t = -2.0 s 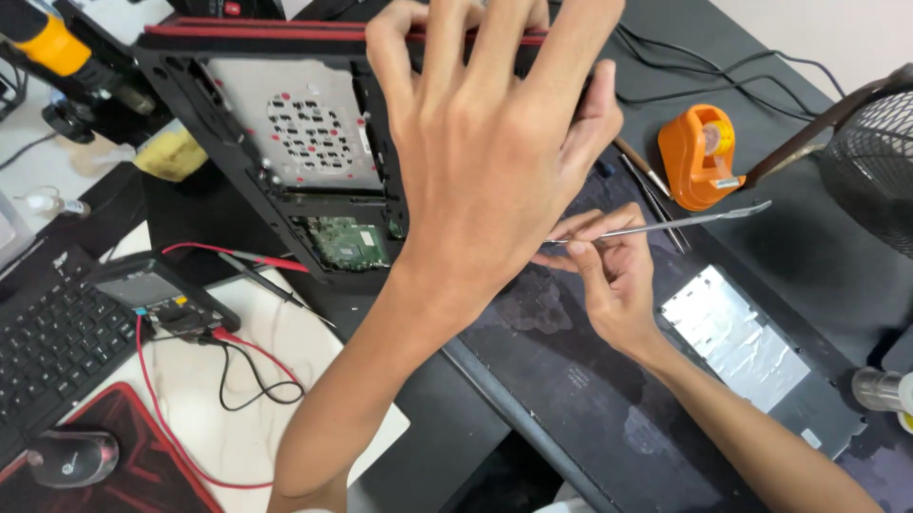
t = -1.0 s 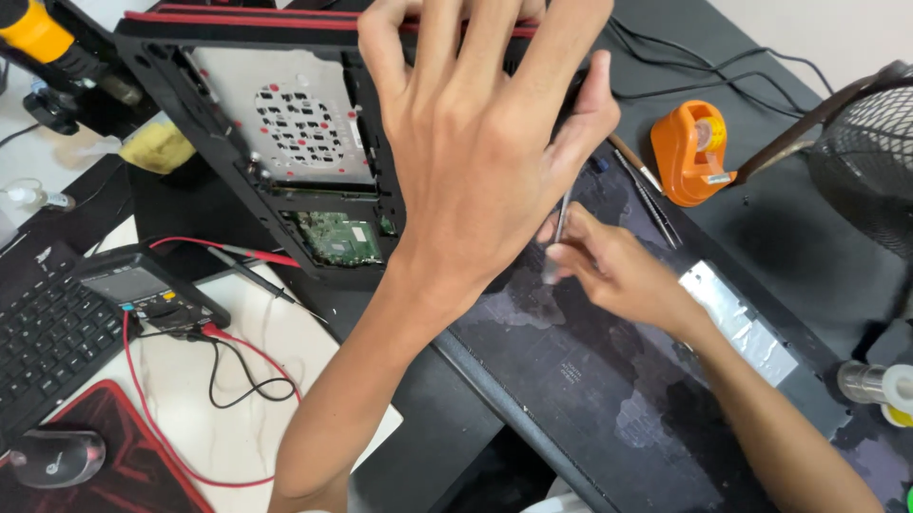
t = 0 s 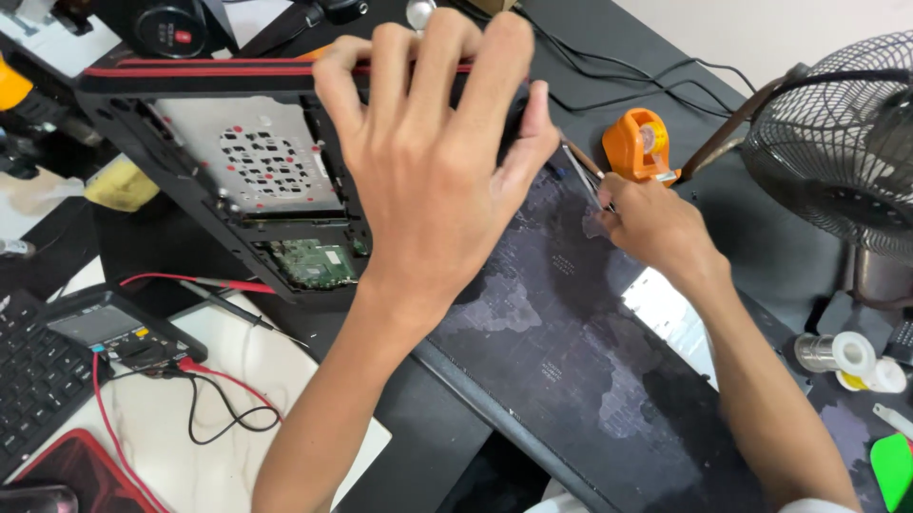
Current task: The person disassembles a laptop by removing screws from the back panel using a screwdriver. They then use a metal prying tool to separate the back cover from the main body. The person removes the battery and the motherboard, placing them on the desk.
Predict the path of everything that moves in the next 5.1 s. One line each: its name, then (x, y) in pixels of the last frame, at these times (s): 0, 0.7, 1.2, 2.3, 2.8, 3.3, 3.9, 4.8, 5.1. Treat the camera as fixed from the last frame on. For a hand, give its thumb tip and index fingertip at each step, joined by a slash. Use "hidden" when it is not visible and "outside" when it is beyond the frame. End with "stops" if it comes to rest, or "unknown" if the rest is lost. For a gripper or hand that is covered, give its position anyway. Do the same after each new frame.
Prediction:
red laptop body: (314, 178) (304, 203) (304, 208) (319, 200) (448, 264) (451, 277) (463, 290) (478, 286) (476, 287)
black laptop back cover: (342, 200) (340, 208) (356, 205) (394, 194) (486, 265) (484, 280) (485, 296) (494, 292) (493, 293)
metal prying tool: (588, 181) (592, 211) stops
red multimeter probe: (242, 285) (242, 285) (242, 285) (242, 285) (242, 285) (242, 285) (242, 285) (222, 296) (216, 302)
black multimeter probe: (231, 308) (231, 308) (231, 308) (231, 308) (231, 308) (231, 308) (231, 308) (210, 305) (198, 300)
left hand: (513, 98)/(510, 51) (526, 86)/(515, 51) (548, 134)/(499, 59) (281, 258)/(203, 220) (372, 235)/(339, 196) (404, 234)/(382, 201) (390, 260)/(390, 216) (271, 349)/(269, 304) (238, 344)/(258, 301)
right hand: (610, 221)/(613, 206) (572, 169)/(581, 150) (513, 159)/(562, 93) (508, 185)/(555, 126) (619, 279)/(636, 232) (623, 308)/(627, 292) (612, 315)/(631, 298) (608, 321)/(620, 301) (609, 322)/(621, 298)

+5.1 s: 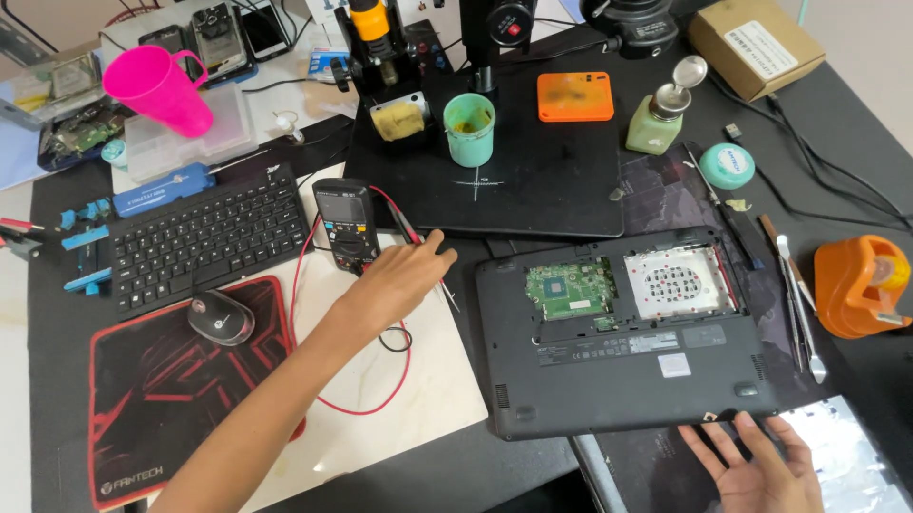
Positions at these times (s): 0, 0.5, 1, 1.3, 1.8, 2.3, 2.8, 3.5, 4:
red laptop body: (622, 328) (623, 328) (616, 329) (631, 321) (636, 309) (657, 275) stops
black laptop back cover: (625, 343) (627, 343) (619, 342) (634, 333) (636, 335) (621, 334) (648, 324) (588, 243) (712, 325)
red multimeter probe: (414, 237) (388, 247) (383, 266) stops
left hand: (418, 274)/(448, 249) (390, 300)/(401, 285) (500, 302)/(497, 259) (519, 287)/(511, 247) (576, 254)/(575, 230) (565, 250)/(575, 220) (562, 234)/(584, 205) (710, 226)/(726, 200) (779, 349)/(794, 338)
right hand: (743, 429)/(767, 412) (750, 428)/(764, 411) (752, 441)/(761, 422) (755, 430)/(751, 419) (747, 433)/(751, 404) (766, 444)/(757, 418) (823, 439)/(795, 391) (858, 203)/(879, 172) outside

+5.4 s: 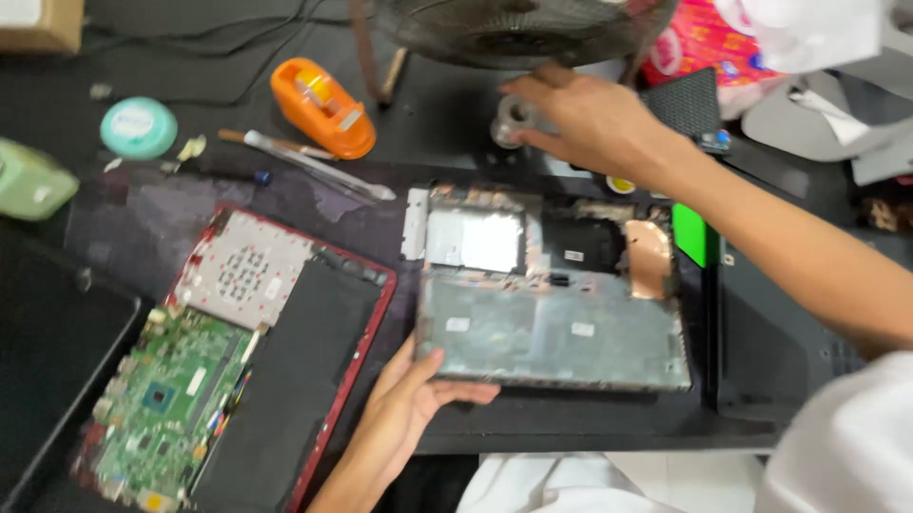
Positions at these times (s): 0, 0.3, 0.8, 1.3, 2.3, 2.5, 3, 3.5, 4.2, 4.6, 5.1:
red laptop body: (240, 368) (240, 368) (240, 368) (256, 398) (110, 430) (113, 421) (113, 409) (105, 414) (101, 453) (124, 438) (127, 419)
black laptop back cover: (553, 292) (559, 311) (402, 354) stops
dark-handled screwdriver: (207, 171) (207, 171) (207, 171) (207, 171) (207, 171) (207, 171) (207, 171) (166, 166) outside outside (103, 195)
solder wire spool: (514, 121) hidden hidden hidden (471, 158) stops
left hand: (436, 350)/(458, 320) (479, 340)/(489, 310) (338, 466)/(313, 425) outside outside outside outside outside outside outside outside
right hand: (518, 139)/(508, 89) (486, 197)/(473, 153) (326, 267)/(302, 226) (321, 285)/(309, 238) (243, 281)/(236, 249) (241, 281)/(227, 249) (247, 141)/(229, 133) (227, 191)/(218, 168) outside outside (90, 130)/(114, 103)

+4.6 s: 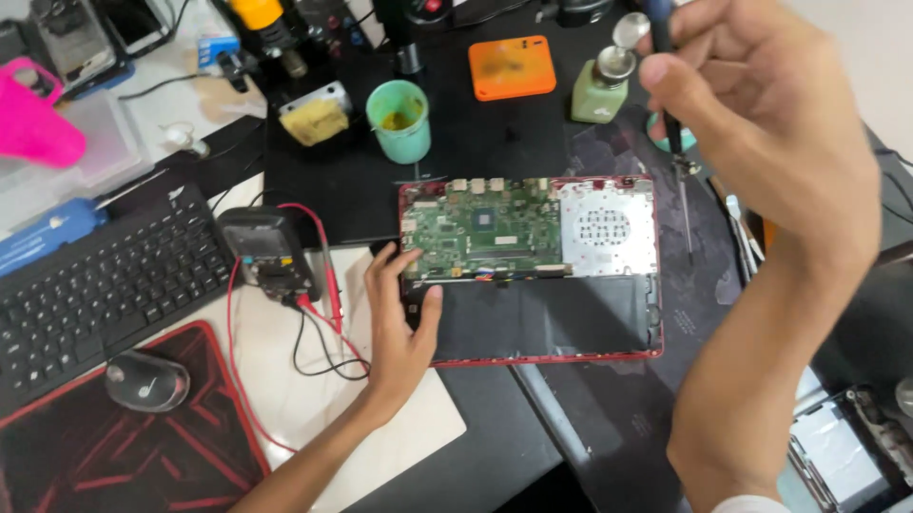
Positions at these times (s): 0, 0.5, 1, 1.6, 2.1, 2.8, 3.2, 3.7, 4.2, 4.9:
red laptop body: (531, 271) (547, 264) (549, 261) (543, 266) (530, 275) (540, 260) (546, 254) (542, 258) (538, 258) (521, 273)
metal prying tool: (742, 235) (742, 235) (742, 235) (742, 235) (742, 235) (742, 235) (775, 225) (857, 170) (819, 224) (486, 208)
dark-handled screwdriver: (673, 131) (710, 165) (681, 221) (684, 236) stops
left hand: (438, 287)/(415, 249) (444, 194)/(441, 179) (439, 192)/(435, 181) (423, 206)/(427, 185) (405, 207)/(411, 194) (427, 204)/(430, 187) (429, 197)/(433, 187) (426, 202)/(429, 187) (424, 204)/(427, 187) (421, 209)/(422, 191)
right hand: (663, 55)/(677, 32) (703, 113)/(721, 109) (667, 187)/(675, 181) (670, 169)/(677, 173) (496, 191)/(484, 182) (752, 218)/(761, 207) (767, 268)/(787, 241) (860, 206)/(876, 191) (827, 202)/(822, 193) (502, 226)/(479, 203)

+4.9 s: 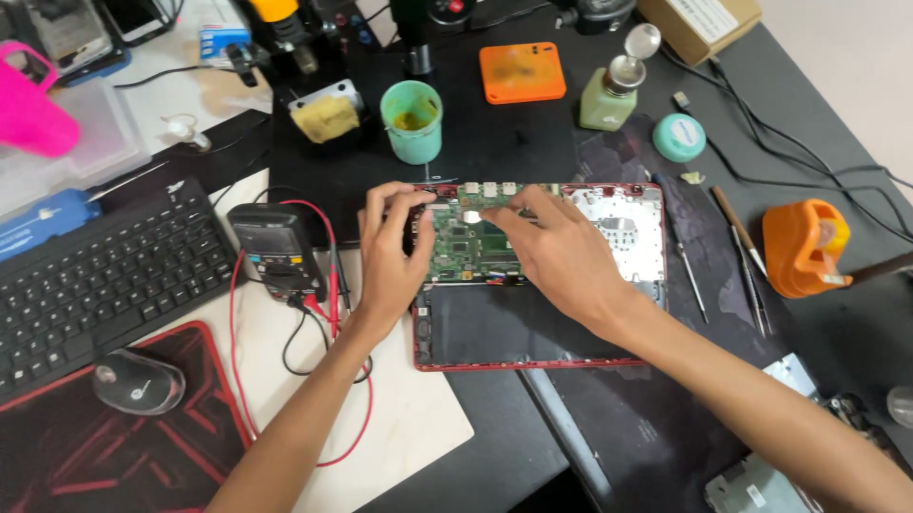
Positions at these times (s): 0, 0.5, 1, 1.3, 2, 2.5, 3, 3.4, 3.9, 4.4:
red laptop body: (528, 282) (523, 285) (523, 285) (525, 283) (529, 284) (539, 280) (549, 270) (549, 267) (546, 270) (538, 273)
metal prying tool: (499, 217) (469, 210) (468, 208) (471, 210) (472, 207) (552, 199) (740, 235) (724, 238) (734, 291) (734, 291)
left hand: (427, 216)/(429, 198) (431, 221)/(431, 200) (433, 219)/(431, 197) (432, 218)/(430, 199) (435, 217)/(436, 192) (433, 208)/(435, 194) (445, 204)/(443, 189) (463, 214)/(454, 190) (452, 215)/(452, 186) (438, 208)/(438, 196)
right hand: (510, 235)/(488, 212) (515, 230)/(482, 205) (508, 229)/(479, 206) (492, 223)/(476, 208) (496, 223)/(477, 207) (545, 219)/(535, 202) (740, 248)/(742, 233) (724, 250)/(731, 232) (581, 306)/(571, 286) (484, 293)/(475, 277)

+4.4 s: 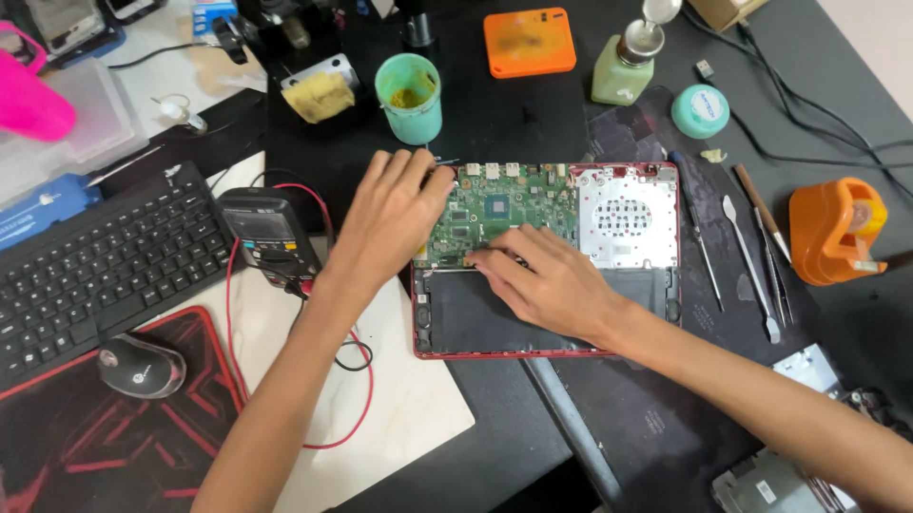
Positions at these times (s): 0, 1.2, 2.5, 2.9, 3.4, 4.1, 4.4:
red laptop body: (545, 259) (556, 274) (550, 271) (549, 271) (548, 272) (549, 263) (543, 262)
metal tweezers: (775, 271) (775, 271) (775, 271) (775, 271) (775, 271) (768, 246) (766, 236)
left hand: (442, 193)/(441, 180) (443, 196)/(450, 184) (439, 193)/(452, 180) (440, 192)/(448, 180) (450, 193)/(451, 178) (453, 178)/(453, 169) (446, 178)/(446, 164)
right hand: (489, 280)/(478, 263) (493, 282)/(481, 261) (487, 282)/(477, 263) (487, 283)/(477, 264) (485, 282)/(475, 263) (704, 199)/(707, 180) (770, 264)/(782, 244)

